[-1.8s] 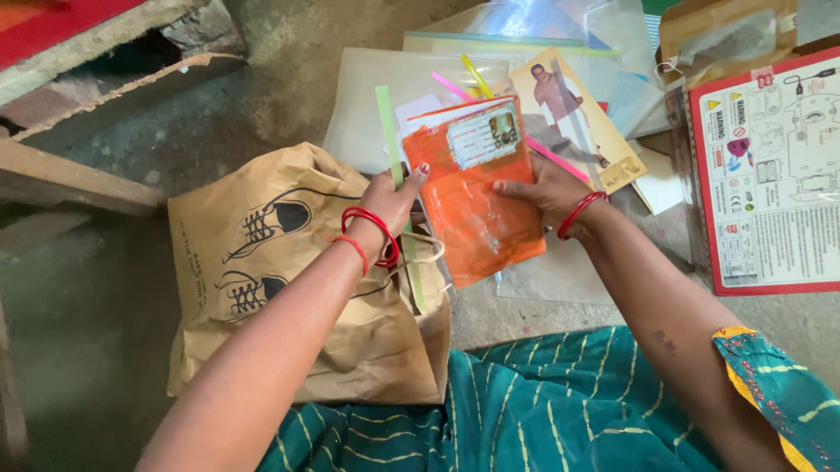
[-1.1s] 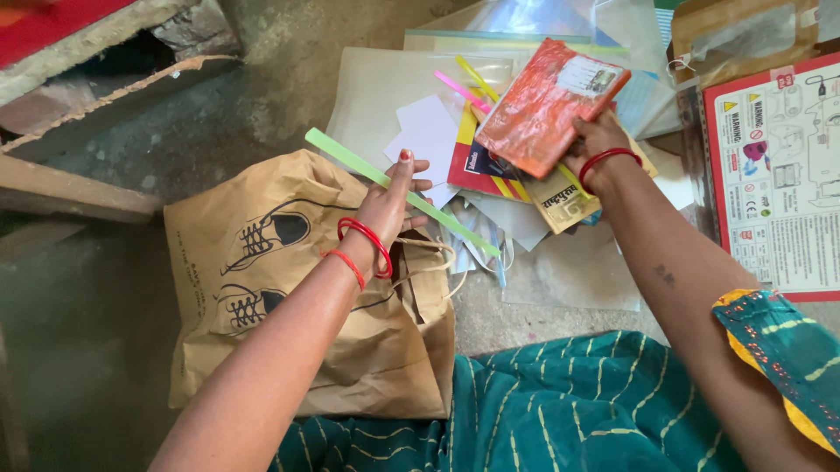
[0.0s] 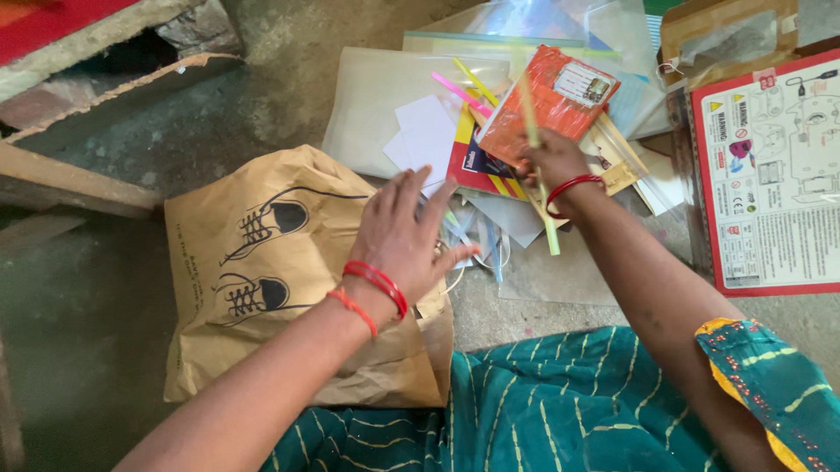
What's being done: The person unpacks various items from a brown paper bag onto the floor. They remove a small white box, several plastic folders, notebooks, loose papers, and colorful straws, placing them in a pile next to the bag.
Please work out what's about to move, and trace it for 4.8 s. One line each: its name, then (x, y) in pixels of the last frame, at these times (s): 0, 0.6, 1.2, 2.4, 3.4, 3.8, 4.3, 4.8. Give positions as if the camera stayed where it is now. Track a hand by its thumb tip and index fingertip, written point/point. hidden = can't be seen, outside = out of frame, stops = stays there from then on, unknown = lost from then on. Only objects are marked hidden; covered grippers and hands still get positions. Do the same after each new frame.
brown paper bag with shoe print: (299, 275) (308, 282) (299, 273) (306, 277) (320, 273) (321, 276) (301, 204) (292, 183)
light green plastic strip: (537, 157) (522, 126) stops
left hand: (476, 250)/(445, 181) (360, 243)/(348, 234) (350, 264)/(350, 264) (211, 286)/(184, 256) (204, 331)/(179, 313) (204, 315)/(189, 344) (141, 258)/(129, 262) (143, 242)/(99, 234)
right hand: (525, 149)/(520, 137) (491, 167)/(496, 141) (423, 251)/(423, 206) (402, 192)/(402, 181) (418, 236)/(398, 222) (430, 235)/(414, 228) (471, 189)/(455, 177) (489, 196)/(478, 186)

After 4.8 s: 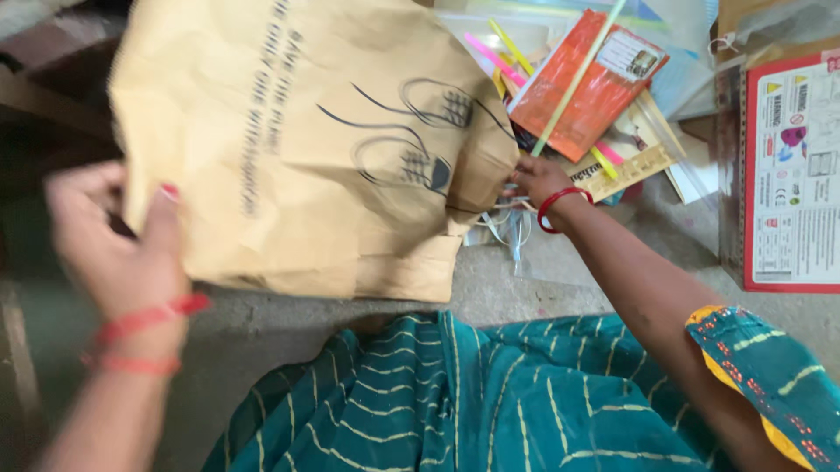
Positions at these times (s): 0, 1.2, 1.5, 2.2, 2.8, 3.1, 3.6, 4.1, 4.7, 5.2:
brown paper bag with shoe print: (315, 147) (297, 159) (299, 157) (351, 241) (341, 243) (342, 241) (345, 235) (338, 241) (327, 239) (325, 240)
bunch of blue and grey-green plastic strips: hidden hidden hidden (441, 223) (454, 192) (462, 199) (526, 130) (560, 125) (545, 111) (545, 111)
pink plastic strip: hidden (512, 266) (512, 266) (512, 266) (512, 266) (512, 266) (512, 266) (512, 266) (517, 266) (595, 109)
left hand: (172, 190)/(130, 178) (420, 260)/(448, 234) (407, 238)/(414, 228) (375, 292)/(371, 256) (385, 287)/(372, 260) (373, 285)/(364, 257) (342, 290)/(327, 268) (333, 297)/(315, 272) (326, 285)/(310, 262) (318, 284)/(302, 259)
right hand: (512, 175)/(501, 164) (452, 182)/(439, 173) (453, 184)/(435, 177) (475, 208)/(441, 193) (453, 257)/(436, 251) (466, 215)/(450, 215) (541, 108)/(527, 120) (595, 106)/(559, 86) (505, 286)/(490, 266) (564, 148)/(582, 95)

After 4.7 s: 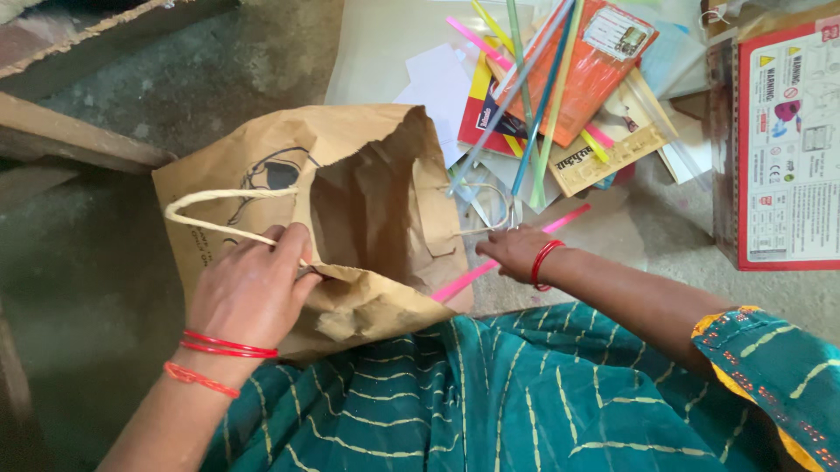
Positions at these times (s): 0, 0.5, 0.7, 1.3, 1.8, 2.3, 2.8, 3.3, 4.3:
brown paper bag with shoe print: (315, 229) (313, 230) (344, 213) (349, 195) (335, 107) outside (453, 14) (409, 19) (259, 44)
pink plastic strip: (512, 253) (588, 89) (663, 177) stops
left hand: (316, 277)/(298, 253) (307, 276)/(289, 251) (357, 243)/(345, 217) (219, 260)/(196, 275) (124, 136)/(113, 125) outside outside outside outside
right hand: (500, 274)/(485, 254) (557, 131)/(575, 75) (433, 270)/(422, 190) (466, 178)/(462, 152) (525, 147)/(524, 141) (518, 155)/(512, 158) (533, 167)/(531, 159) (537, 159)/(531, 160) (517, 139)/(511, 146)

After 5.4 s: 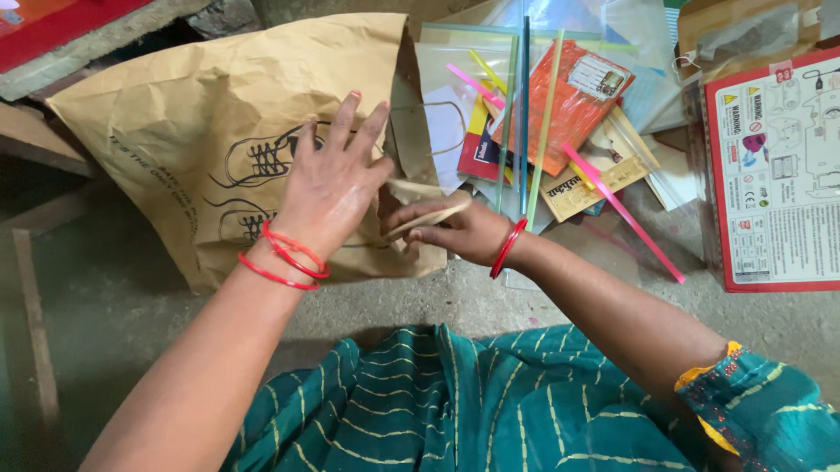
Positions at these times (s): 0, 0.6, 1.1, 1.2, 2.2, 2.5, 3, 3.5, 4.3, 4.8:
brown paper bag with shoe print: (262, 157) (270, 149) (294, 208) (316, 220) (361, 210) (365, 211) (328, 169) (362, 138) (231, 243) (307, 261)
left hand: (368, 179)/(374, 169) (284, 206)/(300, 197) (324, 190)/(334, 166) (326, 179)/(331, 157) (224, 247)/(202, 270) (249, 266)/(203, 269) (167, 203)/(167, 199) (248, 125)/(201, 91) (92, 310)/(55, 315) (265, 215)/(233, 161)
right hand: (416, 237)/(402, 226) (459, 216)/(470, 187) (440, 211)/(438, 172) (436, 220)/(418, 188) (489, 214)/(478, 204) (488, 215)/(482, 209) (493, 208)/(485, 203) (471, 240)/(470, 241) (411, 248)/(407, 238) (408, 320)/(401, 315)

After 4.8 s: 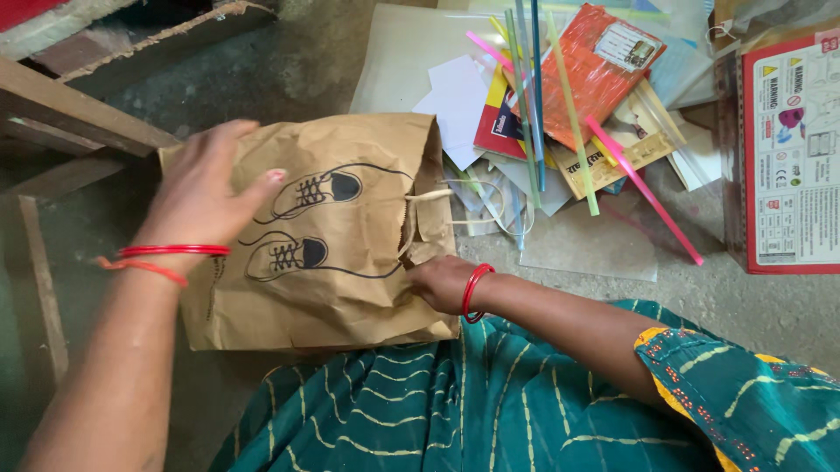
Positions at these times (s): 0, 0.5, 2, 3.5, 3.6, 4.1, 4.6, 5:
brown paper bag with shoe print: (315, 233) (309, 229) (287, 245) stops
light green plastic strip: (572, 114) (572, 114) (572, 114) (564, 111) (562, 112) (575, 108) (554, 85) (533, 29)
bunch of blue and grey-green plastic strips: (530, 102) (530, 102) (530, 102) (511, 101) (509, 99) (547, 103) (523, 65) (479, 66)
pink plastic strip: (644, 190) (644, 190) (646, 181) (655, 176) stops
left hand: (281, 178)/(248, 120) (442, 207)/(428, 197) (538, 7)/outside (519, 149)/(517, 157) (518, 144)/(515, 156) (540, 190)/(536, 194) (555, 210)/(545, 192) (544, 174)/(510, 145)
right hand: (417, 294)/(411, 289) (412, 292)/(400, 289) (608, 125)/(607, 113) (557, 163)/(562, 151) (558, 162)/(560, 152) (538, 148)/(539, 153) (528, 161)/(525, 150) (522, 161)/(517, 144)

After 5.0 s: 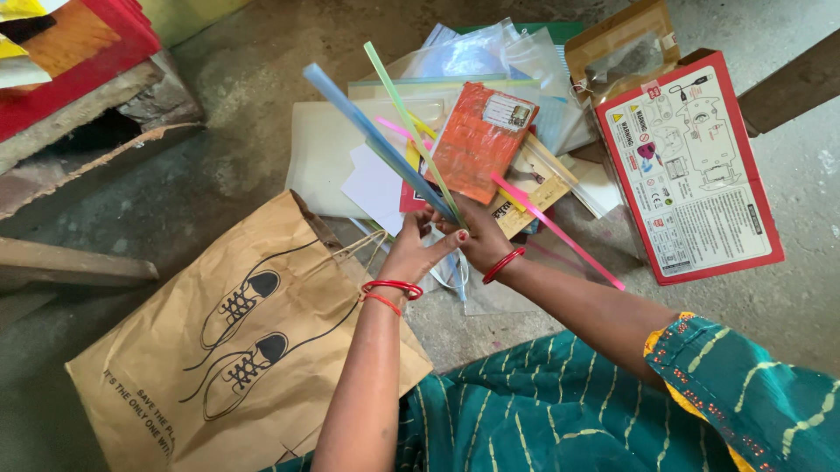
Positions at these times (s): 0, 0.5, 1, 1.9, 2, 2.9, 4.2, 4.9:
orange notebook: (482, 142) (482, 142) (482, 142) (482, 142) (482, 142) (475, 144) (540, 243) (544, 262)
light green plastic strip: (412, 131) (457, 210) (429, 219) (438, 242) (441, 245) (431, 241) (417, 256) (416, 258)
bunch of blue and grey-green plastic strips: (387, 151) (445, 231) (422, 221) (430, 239) (432, 242) (424, 241) (411, 255) (410, 257)
pink plastic strip: (558, 232) (558, 232) (558, 232) (537, 210) (531, 208) (433, 234) (419, 247) (417, 249)
left hand: (463, 236)/(433, 209) (481, 232)/(478, 228) (443, 213)/(452, 222) (439, 222)/(450, 226) (443, 224)/(452, 228) (438, 227)/(448, 227) (414, 237)/(423, 236) (413, 239)/(420, 238)
right hand: (442, 226)/(435, 211) (454, 254)/(450, 220) (449, 265)/(454, 253) (515, 206)/(523, 191) (508, 205)/(517, 191) (468, 188)/(475, 169) (558, 222)/(543, 208) (522, 223)/(548, 215)

